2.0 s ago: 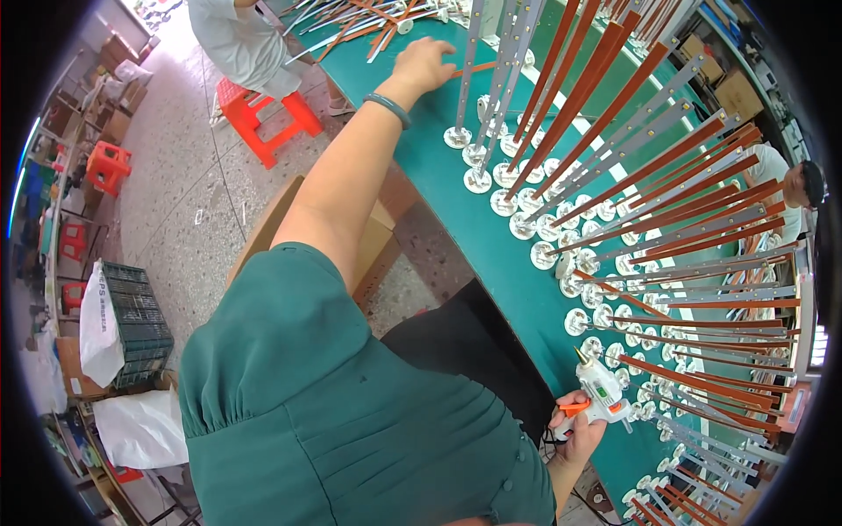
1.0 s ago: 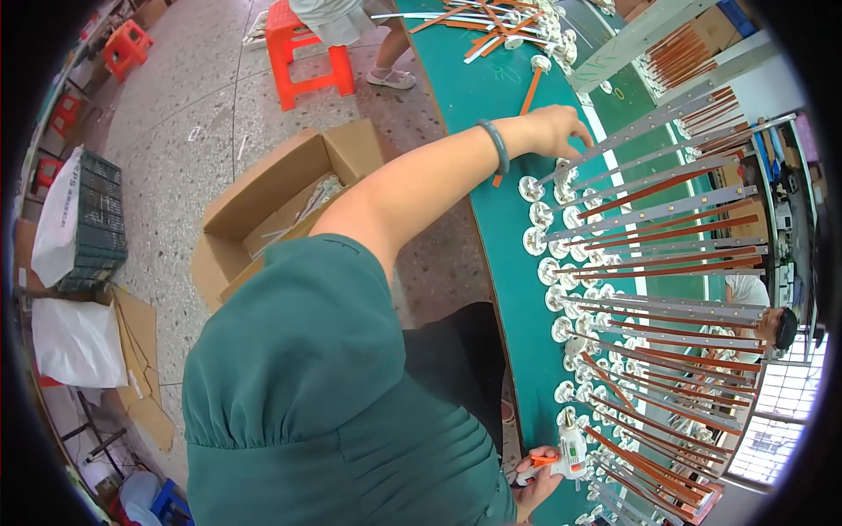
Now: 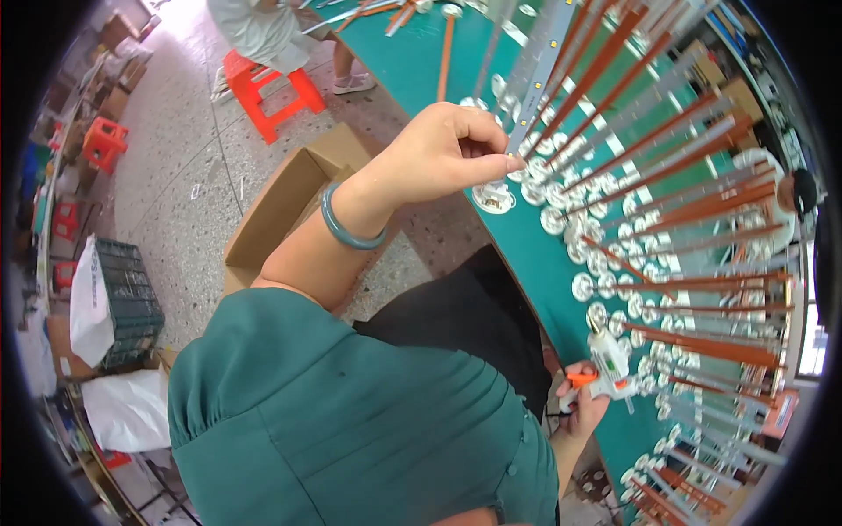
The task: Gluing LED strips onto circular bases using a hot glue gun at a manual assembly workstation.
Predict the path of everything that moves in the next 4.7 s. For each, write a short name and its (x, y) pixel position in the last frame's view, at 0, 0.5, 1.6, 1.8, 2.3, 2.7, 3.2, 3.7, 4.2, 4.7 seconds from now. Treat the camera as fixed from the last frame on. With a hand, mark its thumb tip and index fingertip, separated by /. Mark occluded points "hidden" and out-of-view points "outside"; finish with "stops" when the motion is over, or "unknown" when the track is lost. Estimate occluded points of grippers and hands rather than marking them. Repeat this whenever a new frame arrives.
white hot glue gun with orange trigger: (609, 364) (627, 411) (608, 412) (612, 426) outside outside (581, 499) (594, 423) (606, 409) (602, 411)
LED strip on round white base: (534, 95) (633, 272) (647, 329) (661, 342) (692, 468) (682, 467) (680, 475) hidden hidden hidden
LED strip on round white base: (445, 59) (445, 59) (445, 59) (445, 59) (445, 59) (445, 59) (445, 59) (445, 59) (445, 59) (366, 5)
left hand: (515, 166)/(495, 170) (588, 328)/(591, 319) (594, 388)/(592, 378) (593, 395)/(597, 386) (641, 457)/(646, 450) (640, 451)/(644, 448) (615, 448)/(630, 452) (547, 257)/(539, 251) (440, 55)/(449, 49) outside
right hand: (583, 385)/(586, 366) (569, 404)/(601, 399) (562, 389)/(618, 398) (577, 406)/(618, 411) (580, 518)/(592, 521) (578, 509)/(592, 515) (570, 482)/(583, 478) (574, 425)/(584, 408) (584, 414)/(589, 396) (581, 411)/(594, 395)

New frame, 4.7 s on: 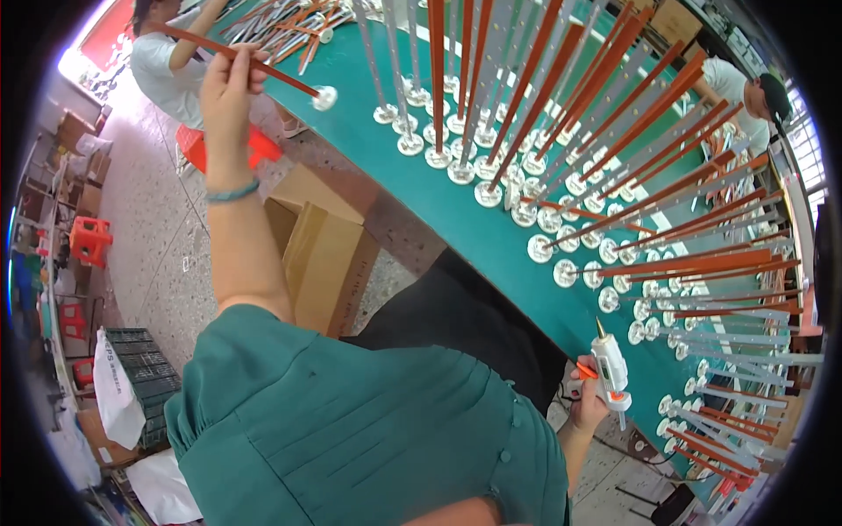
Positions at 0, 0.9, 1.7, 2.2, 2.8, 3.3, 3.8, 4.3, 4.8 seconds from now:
white hot glue gun with orange trigger: (609, 368) (602, 365) (549, 308) (543, 300) (546, 299) (548, 306) (547, 301) (553, 300) (573, 318)
LED strip on round white base: (250, 63) (527, 157) (570, 185) (571, 188) (570, 192) (557, 183) (583, 192) (596, 191) (304, 50)
left hand: (244, 51)/(257, 46) (529, 216)/(534, 208) (526, 239)/(523, 231) (529, 239)/(522, 232) (527, 242)/(517, 235) (520, 243)/(538, 233) (518, 243)/(552, 233) (520, 248)/(547, 237) (329, 64)/(335, 55)
right hand: (586, 375)/(596, 355) (580, 374)/(591, 349) (535, 328)/(543, 304) (529, 319)/(536, 299) (533, 317)/(540, 303) (537, 327)/(541, 306) (536, 318)/(537, 305) (539, 318)/(540, 310) (562, 340)/(558, 320)

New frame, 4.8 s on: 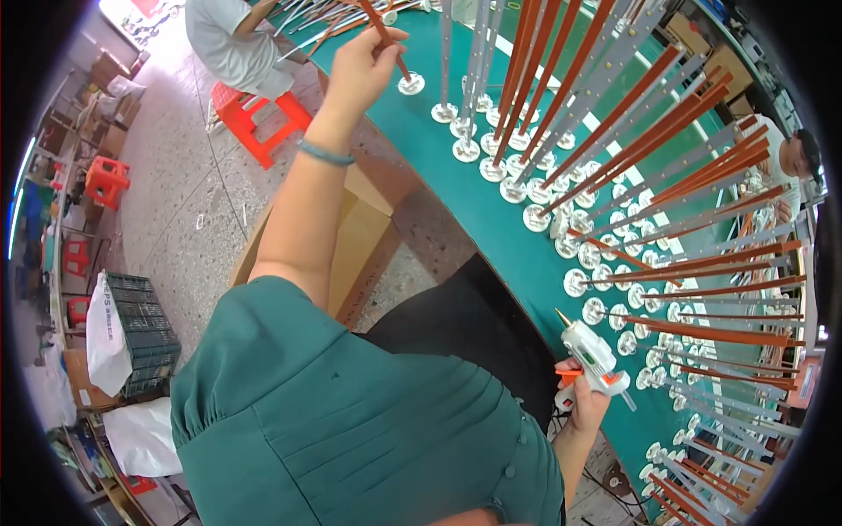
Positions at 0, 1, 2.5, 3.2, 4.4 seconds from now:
LED strip on round white base: (382, 29) (439, 31) stops
LED strip on round white base: hidden hidden (375, 28) (433, 89) (508, 192)
left hand: (403, 50)/(410, 41) (420, 72)/(401, 39) (364, 53)/(361, 52) (454, 161)/(461, 159) (534, 284)/(540, 290)

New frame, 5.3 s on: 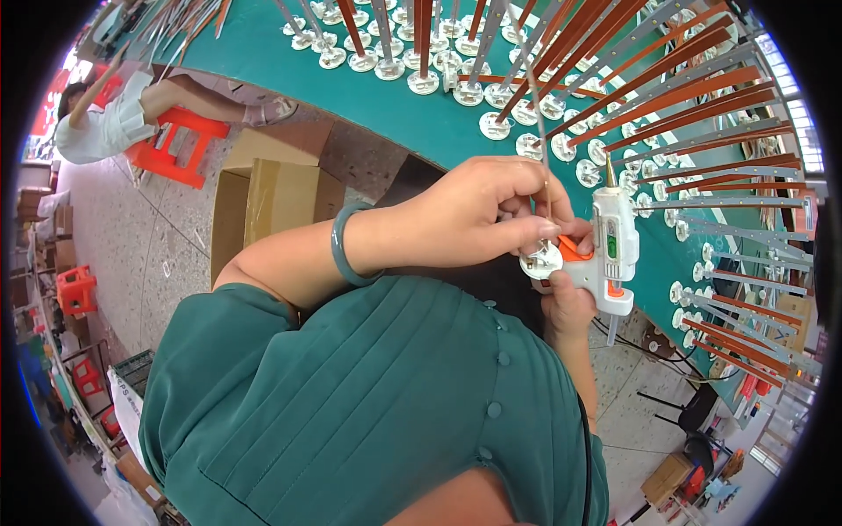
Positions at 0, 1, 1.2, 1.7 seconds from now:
LED strip on round white base: (538, 125) (572, 110) (564, 112) (592, 132)
left hand: (549, 229)/(559, 221) (554, 227)/(554, 220) (549, 217)/(550, 211) (538, 243)/(541, 237)
right hand: (551, 275)/(578, 245) (599, 264)/(598, 237) (618, 265)/(624, 251) (630, 256)/(648, 257)

